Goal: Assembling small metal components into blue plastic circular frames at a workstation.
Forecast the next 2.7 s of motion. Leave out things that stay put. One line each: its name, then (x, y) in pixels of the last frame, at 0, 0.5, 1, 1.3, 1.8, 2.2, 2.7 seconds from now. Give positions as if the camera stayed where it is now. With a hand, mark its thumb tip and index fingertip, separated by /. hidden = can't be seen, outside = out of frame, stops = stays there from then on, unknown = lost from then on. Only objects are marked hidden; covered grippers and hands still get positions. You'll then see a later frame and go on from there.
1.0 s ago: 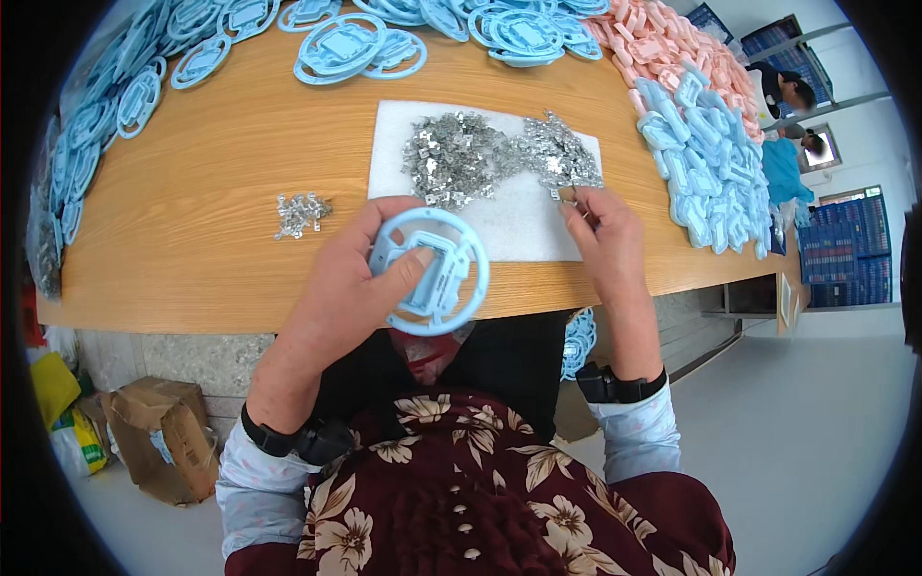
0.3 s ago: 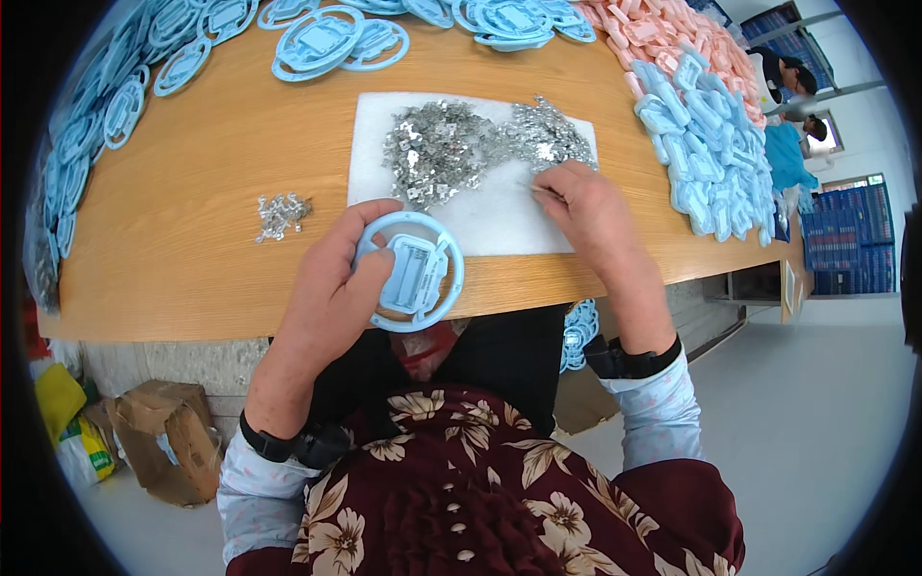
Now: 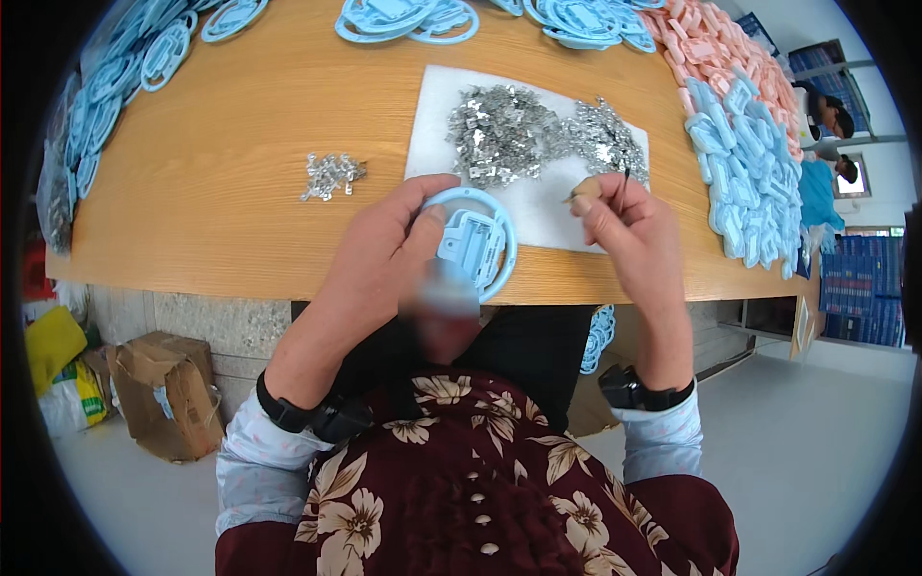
blue plastic circular frame: (462, 246) (464, 247) (465, 248) (470, 247) (469, 246) (469, 246) (490, 258)
small thin screwdriver: (622, 189) (533, 217) (526, 225) (521, 230) (535, 226) (545, 223) (559, 219)
small metal contact clip: (569, 199) (483, 211) hidden hidden hidden hidden hidden
left hand: (441, 213)/(457, 194) (443, 207)/(453, 191) (445, 206)/(453, 191) (444, 203)/(452, 186) (446, 201)/(454, 188) (446, 206)/(456, 191) (458, 215)/(479, 192)
right hand: (577, 205)/(576, 205) (487, 221)/(499, 216) (495, 263)/(498, 237) (526, 247)/(515, 220) (534, 250)/(517, 227) (522, 250)/(511, 236) (553, 229)/(532, 227)

